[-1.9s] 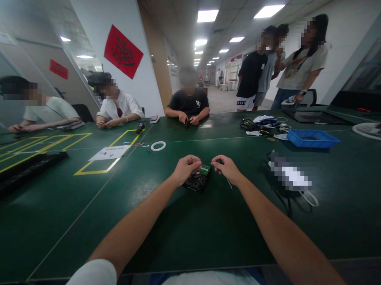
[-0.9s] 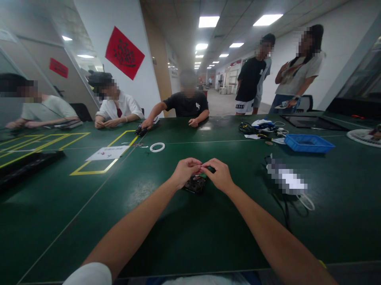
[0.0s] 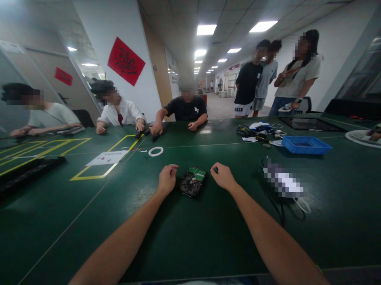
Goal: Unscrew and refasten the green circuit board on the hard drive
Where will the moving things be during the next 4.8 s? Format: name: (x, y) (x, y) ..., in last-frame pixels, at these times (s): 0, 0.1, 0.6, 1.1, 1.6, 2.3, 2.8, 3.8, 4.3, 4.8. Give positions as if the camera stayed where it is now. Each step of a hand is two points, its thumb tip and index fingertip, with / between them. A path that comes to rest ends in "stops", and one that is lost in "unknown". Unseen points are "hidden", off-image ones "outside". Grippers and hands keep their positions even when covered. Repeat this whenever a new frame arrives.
screwdriver with dark green handle: (217, 171) (217, 173) (222, 180) (210, 172) (208, 172) (212, 173) (210, 175) (206, 177) (209, 176) (218, 159)
left hand: (177, 169)/(179, 166) (177, 170)/(179, 167) (182, 168)/(185, 166) (188, 166)/(189, 164) (190, 169)/(191, 165) (187, 172)/(191, 168) (193, 173)/(194, 169) stops
right hand: (213, 171)/(212, 171) (213, 173)/(213, 174) (211, 173)/(211, 173) (206, 171)/(205, 172) (205, 171)/(205, 173) (207, 172)/(208, 173) (206, 174)/(206, 175) (203, 176)/(205, 177) (204, 175)/(205, 177) (215, 161)/(217, 151)

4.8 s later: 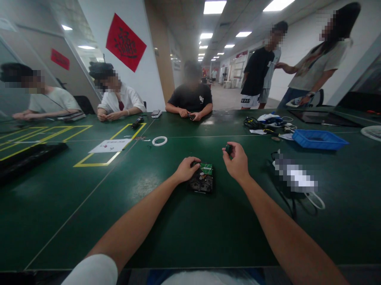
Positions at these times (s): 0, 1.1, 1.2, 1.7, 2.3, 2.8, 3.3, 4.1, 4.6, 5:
screwdriver with dark green handle: (228, 150) (219, 153) stops
right hand: (225, 152)/(227, 142) (218, 155)/(223, 144) (218, 155)/(222, 144) (219, 154)/(223, 142) (217, 154)/(221, 142) (219, 154)/(221, 143) (218, 154)/(222, 142) (218, 155)/(219, 143) (217, 156)/(219, 142) (218, 155)/(221, 141)

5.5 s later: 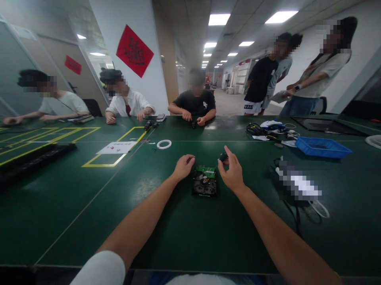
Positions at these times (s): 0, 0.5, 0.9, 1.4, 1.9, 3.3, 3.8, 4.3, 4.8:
screwdriver with dark green handle: (222, 158) (222, 158) (230, 157) (219, 166) (219, 169) (215, 172) (211, 175) (214, 175) (215, 175)
left hand: (193, 160)/(195, 158) (195, 157)/(195, 158) (187, 156)/(188, 157) (212, 162)/(209, 160) (213, 163)/(210, 163) (185, 181)/(188, 165) (189, 192)/(193, 174) (197, 193)/(195, 178) (196, 192)/(198, 177)
right hand: (220, 161)/(225, 146) (220, 161)/(226, 146) (226, 158)/(231, 146) (213, 165)/(211, 163) (212, 166)/(210, 166) (210, 172)/(210, 174) (208, 173)/(209, 174) (210, 174)/(212, 176) (208, 173)/(208, 173)

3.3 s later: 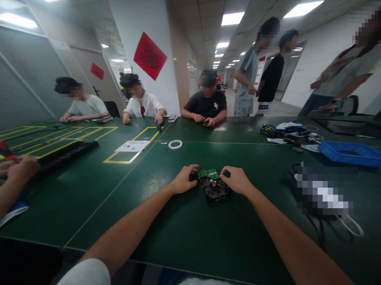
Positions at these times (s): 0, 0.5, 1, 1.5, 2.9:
screwdriver with dark green handle: (227, 174) (223, 177) (226, 177) (227, 177) (233, 181)
left hand: (196, 182)/(199, 165) (201, 193)/(205, 175) (208, 194)/(206, 179) (208, 193)/(209, 178) (208, 193)/(209, 178)

